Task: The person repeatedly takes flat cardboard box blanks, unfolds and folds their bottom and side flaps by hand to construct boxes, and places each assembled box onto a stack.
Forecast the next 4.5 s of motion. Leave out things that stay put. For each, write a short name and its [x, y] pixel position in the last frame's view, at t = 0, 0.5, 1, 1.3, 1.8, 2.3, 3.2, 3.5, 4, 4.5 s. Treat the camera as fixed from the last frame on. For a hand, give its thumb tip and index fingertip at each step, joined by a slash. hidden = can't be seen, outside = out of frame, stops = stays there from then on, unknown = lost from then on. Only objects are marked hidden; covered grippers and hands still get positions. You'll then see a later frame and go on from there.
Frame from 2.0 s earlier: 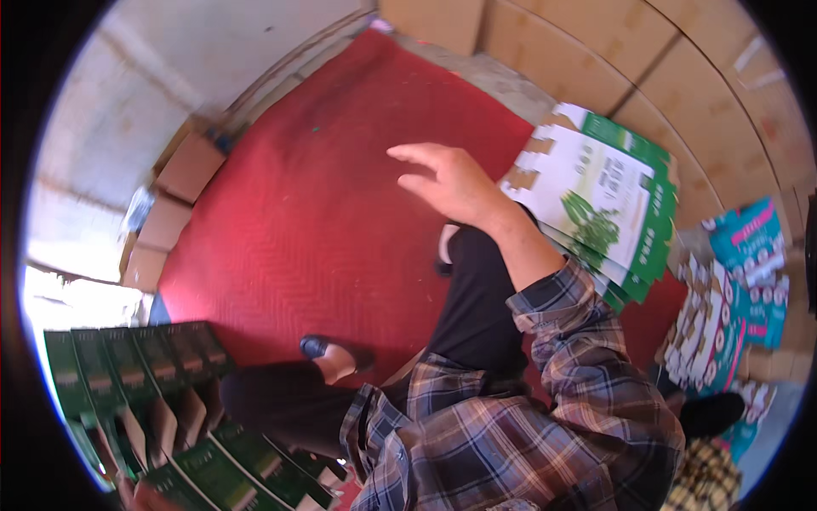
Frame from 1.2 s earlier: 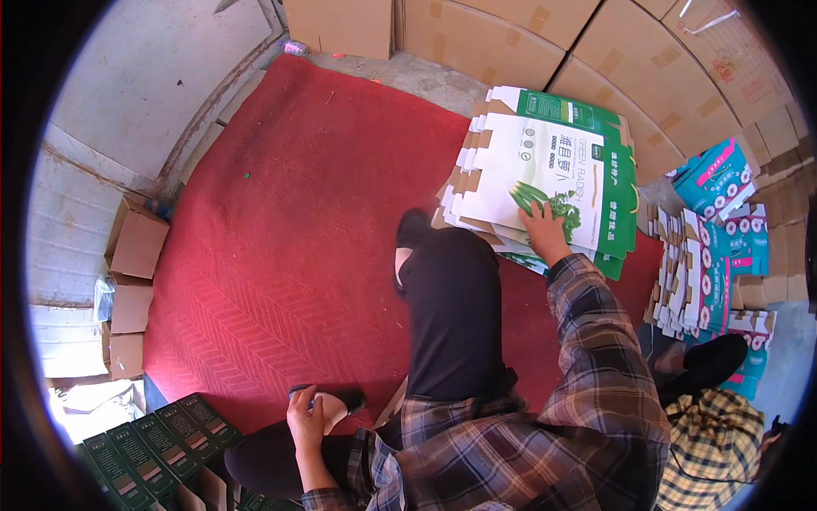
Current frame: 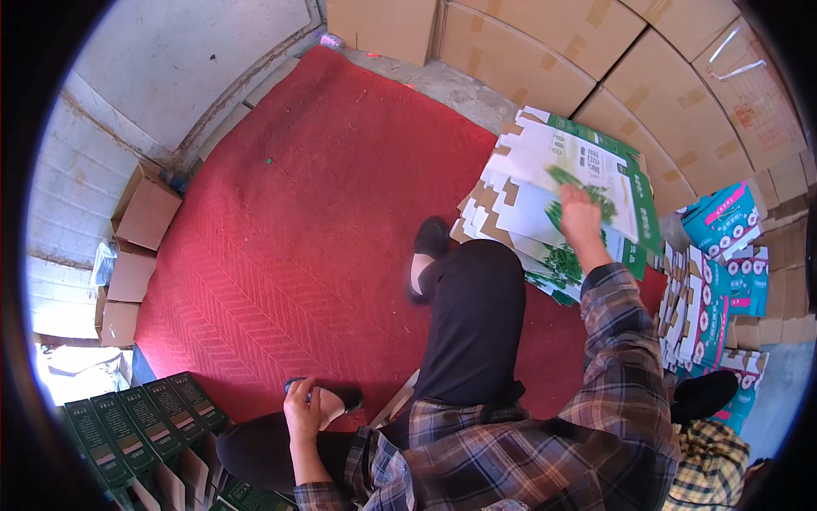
green and white radish carton: [574, 176] [540, 92] [252, 315] [271, 322] [276, 318] [279, 324] [292, 317] [298, 321] [278, 323] [274, 320]
left hand: [315, 386]/[312, 376] [289, 371]/[285, 360] [185, 375]/[186, 353] [201, 377]/[201, 363] [253, 365]/[245, 353] [240, 380]/[242, 367] [267, 351]/[229, 315] [296, 375]/[264, 335] [245, 411]/[220, 382] [267, 350]/[242, 332]
right hand: [569, 201]/[567, 186] [639, 85]/[635, 71] [405, 157]/[393, 143] [386, 183]/[377, 167] [342, 231]/[372, 168] [384, 216]/[384, 186] [388, 240]/[383, 224] [383, 247]/[377, 227] [359, 273]/[356, 245] [349, 260]/[340, 235]

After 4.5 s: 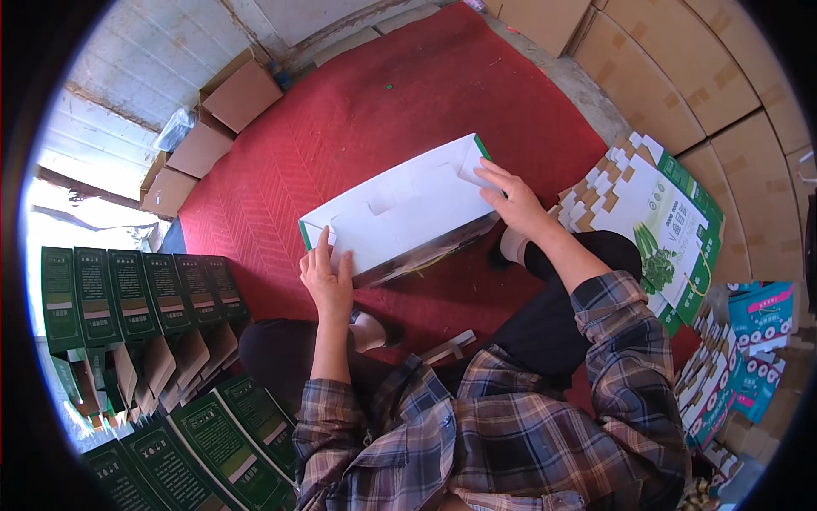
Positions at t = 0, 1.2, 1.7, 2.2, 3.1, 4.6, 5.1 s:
green and white radish carton: [400, 215] [413, 243] [391, 186] [412, 217] [416, 219] [411, 215] [413, 208]
left hand: [347, 253]/[328, 227] [297, 248]/[316, 245] [270, 258]/[294, 240] [328, 273]/[329, 264] [334, 265]/[334, 243] [378, 276]/[359, 235] [387, 274]/[368, 230]
right hand: [478, 192]/[470, 169] [497, 164]/[494, 178] [504, 158]/[497, 164] [501, 210]/[496, 205] [485, 182]/[482, 179] [482, 224]/[465, 196] [482, 222]/[465, 188]

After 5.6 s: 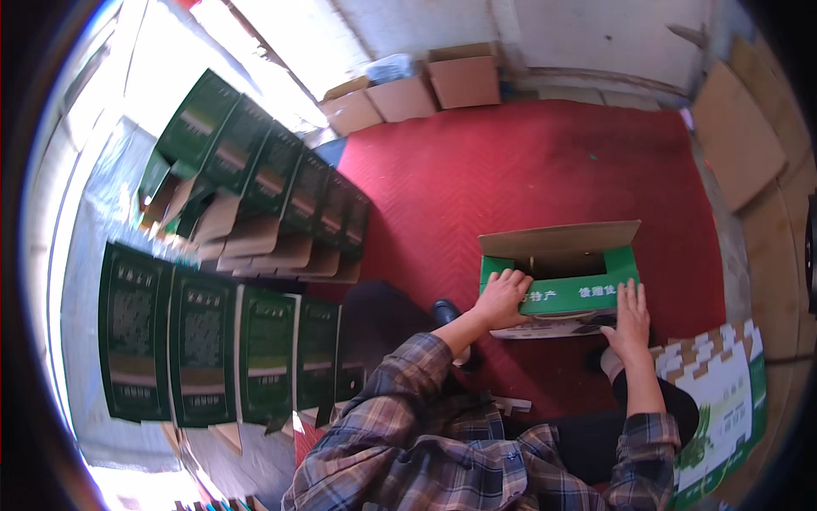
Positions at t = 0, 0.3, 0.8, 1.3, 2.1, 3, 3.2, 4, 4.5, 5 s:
green and white radish carton: [559, 278] [531, 237] [410, 173] [396, 224] [386, 224] [365, 222] stops
green and white radish carton: [709, 409] [709, 409] [709, 409] [709, 409] [709, 409] [709, 409] [729, 411] [727, 415] [772, 404] [763, 260]
left hand: [529, 315]/[531, 276] [505, 267]/[484, 245] [412, 197]/[425, 199] [417, 246]/[423, 248] [393, 253]/[402, 252] [381, 271]/[380, 270] [366, 234]/[364, 229] [475, 249]/[483, 243] [481, 239]/[490, 233] [489, 232]/[491, 223]
right hand: [607, 327]/[624, 282] [608, 314]/[621, 273] [584, 281]/[586, 254] [447, 228]/[463, 217] [421, 240]/[434, 221] [690, 317]/[693, 309] [673, 410]/[674, 407] [680, 427]/[694, 411] [773, 408]/[774, 403] [807, 319]/[809, 305]

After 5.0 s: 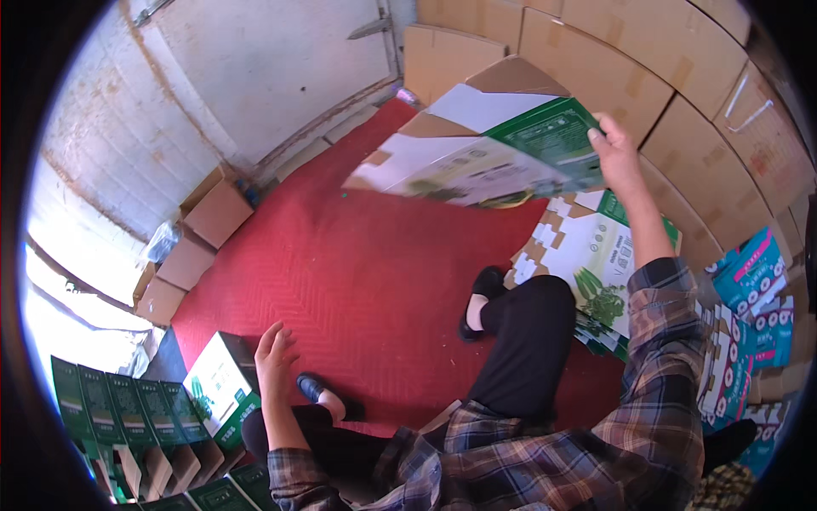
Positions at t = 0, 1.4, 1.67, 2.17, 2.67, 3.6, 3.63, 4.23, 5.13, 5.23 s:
green and white radish carton: [485, 147] [367, 330] [360, 330] [361, 325] [364, 323] [364, 316] [365, 315] [370, 326] [361, 325] [363, 323]
left hand: [281, 330]/[281, 321] [288, 371]/[280, 349] [287, 373]/[280, 354] [290, 369]/[282, 355] [294, 367]/[289, 354] [288, 345]/[258, 320] [286, 339]/[254, 314] [341, 374]/[324, 351] [334, 367]/[307, 342] [329, 357]/[308, 337]
right hand: [588, 127]/[580, 118] [387, 269]/[368, 260] [377, 280]/[374, 288] [394, 254]/[391, 208] [419, 259]/[437, 208] [459, 278]/[441, 244] [460, 279]/[442, 245] [455, 280]/[440, 247] [425, 283]/[423, 276] [424, 287]/[419, 272]

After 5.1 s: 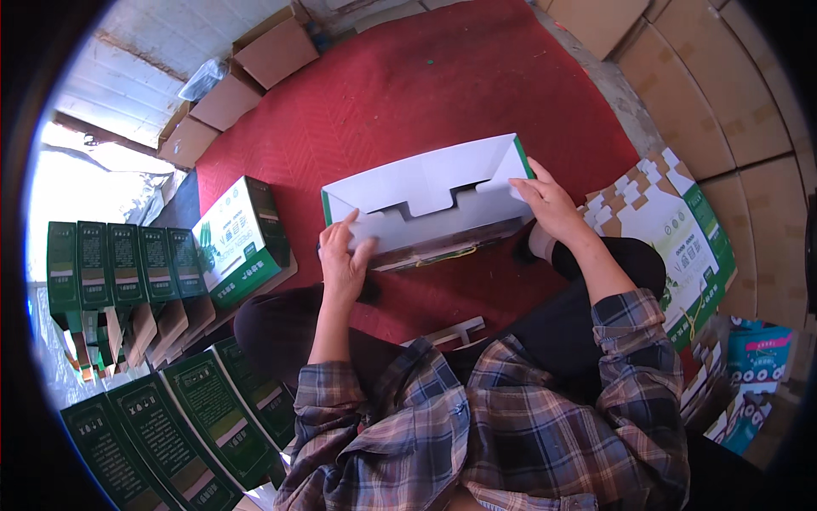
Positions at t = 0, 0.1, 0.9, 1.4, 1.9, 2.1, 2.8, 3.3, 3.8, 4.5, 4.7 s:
green and white radish carton: [428, 204] [431, 203] [437, 199] [440, 226] [429, 185] [425, 191] [441, 204] [442, 205] [432, 206] [442, 202] [438, 202]
left hand: [377, 244]/[353, 206] [374, 230]/[355, 199] [393, 248]/[377, 219] [324, 221]/[343, 223] [321, 223]/[339, 220] [339, 249]/[343, 236] [373, 236]/[363, 214] [380, 252]/[370, 221] [376, 225]/[368, 211] [409, 255]/[396, 217] [410, 255]/[395, 216]
right hand: [517, 183]/[513, 174] [514, 187]/[512, 169] [506, 214]/[506, 182] [531, 169]/[520, 194] [536, 172]/[530, 173] [522, 193]/[518, 189] [537, 175]/[531, 173] [513, 188]/[512, 179] [513, 208]/[510, 174] [512, 222]/[501, 188] [508, 222]/[497, 185]

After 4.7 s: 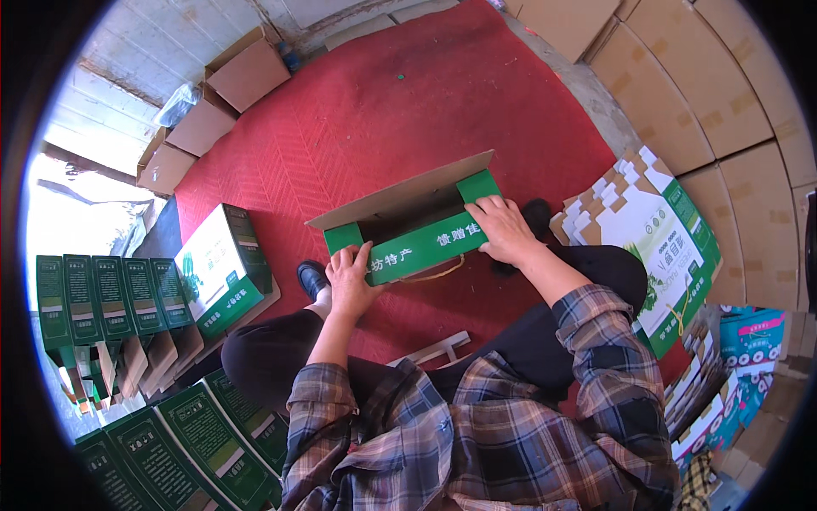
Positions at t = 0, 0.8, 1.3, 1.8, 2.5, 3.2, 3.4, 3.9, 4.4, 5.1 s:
green and white radish carton: [411, 224] [393, 222] [193, 209] [199, 249] [227, 268] stops
green and white radish carton: [657, 243] [657, 243] [657, 243] [657, 243] [657, 243] [652, 252] [654, 251] [694, 238] [716, 171] [464, 126]
left hand: [387, 278]/[370, 240] [393, 265]/[377, 225] [216, 229]/[224, 229] [202, 287]/[209, 275] [234, 222]/[233, 211] [356, 307]/[357, 292] [357, 307]/[357, 292] [362, 302]/[363, 286] [364, 286]/[364, 271] [209, 235]/[225, 209]
right hand: [484, 238]/[469, 202] [486, 232]/[467, 181] [513, 174]/[496, 134] [521, 187]/[515, 159] [616, 233]/[620, 222] [624, 294]/[633, 272] [627, 294]/[637, 270] [691, 265]/[693, 254] [752, 209]/[754, 202] [595, 132]/[588, 117]

